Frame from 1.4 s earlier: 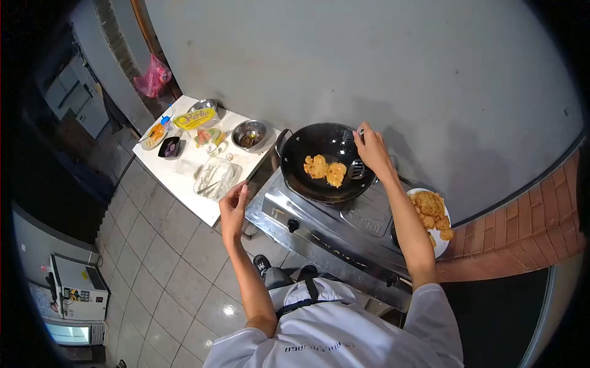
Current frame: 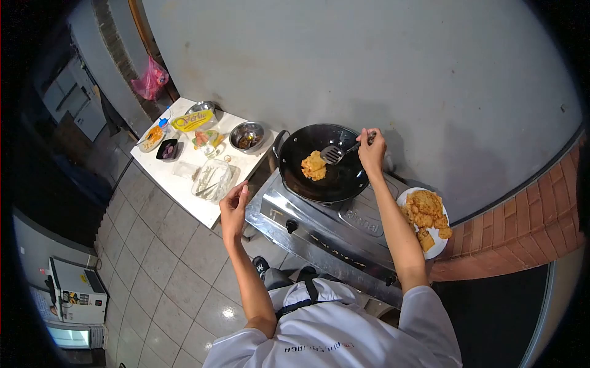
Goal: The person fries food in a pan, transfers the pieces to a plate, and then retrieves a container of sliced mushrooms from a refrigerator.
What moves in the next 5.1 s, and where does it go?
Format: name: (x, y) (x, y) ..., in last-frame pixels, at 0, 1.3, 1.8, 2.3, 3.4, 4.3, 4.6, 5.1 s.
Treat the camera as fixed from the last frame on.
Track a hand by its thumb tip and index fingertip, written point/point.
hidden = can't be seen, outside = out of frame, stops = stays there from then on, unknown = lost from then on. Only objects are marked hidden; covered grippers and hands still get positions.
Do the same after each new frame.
slotted spatula: (343, 152) (335, 172) (329, 171) (332, 169) (329, 171) (325, 162) (318, 157) (320, 166)
round golden fritter: (315, 162) (319, 162) (319, 162) (319, 162) (314, 157) (305, 153) (310, 157) (310, 157)
lumpy golden fritter: (313, 171) (313, 171) (313, 171) (313, 171) (304, 167) (302, 166) (307, 166) (307, 166)
left hand: (247, 187)/(247, 181) outside/(239, 328) (119, 235)/(141, 225) (125, 211)/(138, 206) (252, 120)/(251, 135) (256, 125)/(259, 132) (259, 133)/(263, 136) (258, 135)/(263, 137)
right hand: (364, 129)/(364, 136) (355, 160)/(356, 167) (354, 165)/(351, 172) (356, 165)/(354, 170) (352, 165)/(352, 169) (349, 158)/(347, 163) (339, 159)/(338, 163) (337, 168)/(339, 172)

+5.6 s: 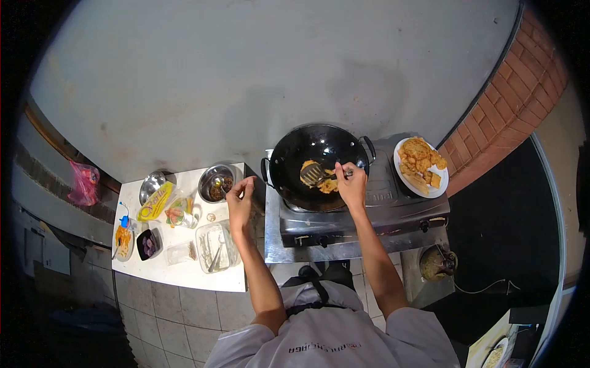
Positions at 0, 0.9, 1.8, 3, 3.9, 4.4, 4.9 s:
slotted spatula: (323, 173) (322, 174) (323, 174) (345, 178) (345, 179) (344, 173) (324, 166)
left hand: (251, 181)/(254, 180) (259, 179)/(259, 176) (264, 179)/(261, 175) (258, 181)/(257, 177) (261, 183)/(260, 179) (267, 176)/(267, 171) (270, 184)/(267, 182)
right hand: (338, 164)/(341, 173) (339, 165)/(342, 172) (339, 167)/(342, 174) (358, 155)/(361, 165) (359, 158)/(361, 168) (364, 155)/(363, 166) (341, 160)/(339, 169)

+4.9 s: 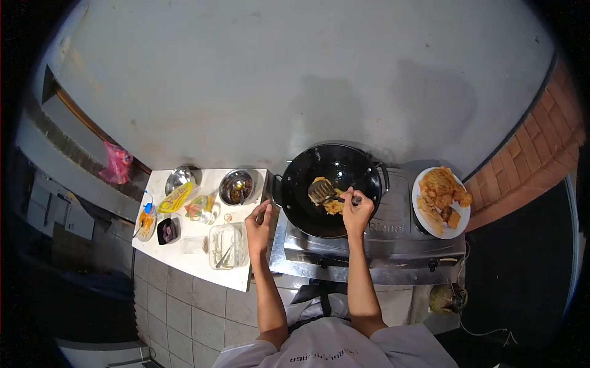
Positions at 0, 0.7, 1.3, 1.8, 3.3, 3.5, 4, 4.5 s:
left hand: (271, 205)/(271, 201) (273, 206)/(272, 203) (267, 200)/(264, 194) (272, 189)/(268, 185) stops

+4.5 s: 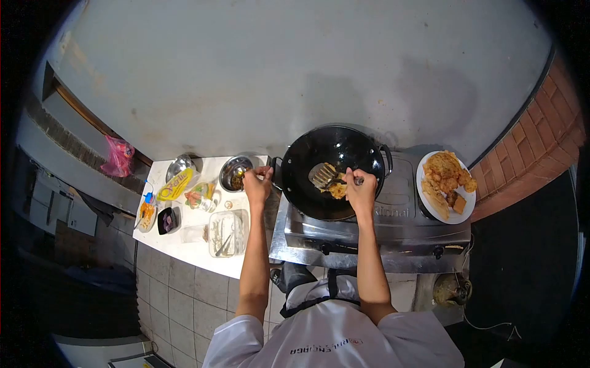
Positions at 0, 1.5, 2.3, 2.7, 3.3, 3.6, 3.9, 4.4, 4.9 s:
slotted spatula: (333, 178) (334, 181) (334, 182) (334, 182) (338, 180) (337, 178) (338, 178) (340, 172) (322, 172)
left hand: (271, 170)/(267, 168) (271, 170)/(267, 168) (271, 170)/(267, 168) (272, 169)/(268, 169) (271, 169)/(267, 168) (268, 169)/(264, 168) (260, 183)/(260, 184) (256, 190)/(256, 188) (254, 185)/(255, 181)
right hand: (348, 172)/(347, 181) (356, 167)/(355, 179) (357, 168)/(355, 180) (356, 169)/(355, 181) (355, 167)/(355, 179) (356, 166)/(355, 177) (356, 166)/(356, 178) (351, 154)/(356, 165) (327, 147)/(336, 153)

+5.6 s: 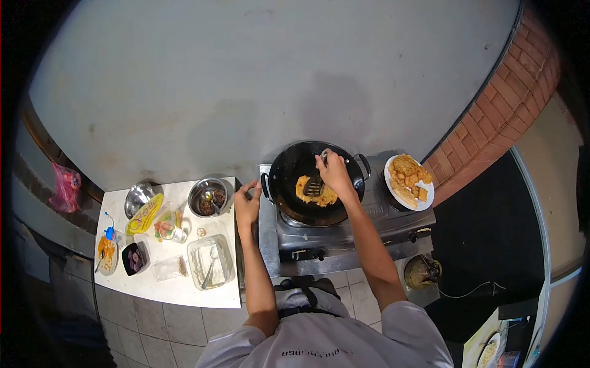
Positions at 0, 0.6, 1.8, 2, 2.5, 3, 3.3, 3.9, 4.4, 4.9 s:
right hand: (318, 156)/(323, 159) (319, 154)/(325, 158) (321, 151)/(327, 154) (326, 147)/(332, 151) (319, 151)/(324, 151) (318, 152)/(324, 153) (320, 155)/(325, 156) (318, 157)/(324, 161) stops

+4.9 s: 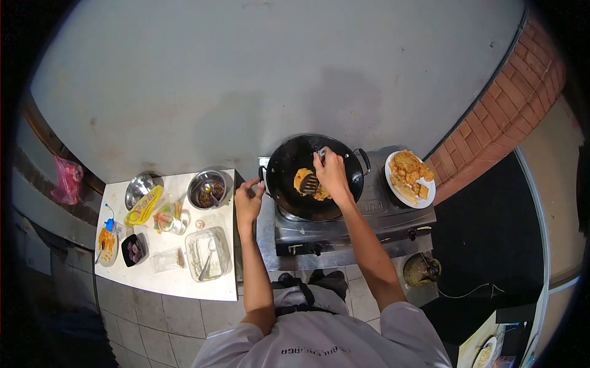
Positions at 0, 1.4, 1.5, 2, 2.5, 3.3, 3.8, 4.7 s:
slotted spatula: (312, 179) (313, 176) (315, 172) (312, 170) (313, 171) (314, 172) (316, 171) (332, 170)
left hand: (262, 183)/(257, 179) (258, 186)/(253, 180) (258, 186)/(254, 180) (257, 187)/(252, 181) (258, 182)/(255, 176) (262, 180)/(259, 176) (258, 181)/(253, 177) (275, 195)/(268, 193)
right hand: (315, 155)/(320, 158) (318, 149)/(323, 151) (318, 147)/(324, 149) (317, 146)/(322, 149) (316, 147)/(322, 150) (318, 151)/(324, 154) (322, 151)/(326, 157) (337, 152)/(341, 158)

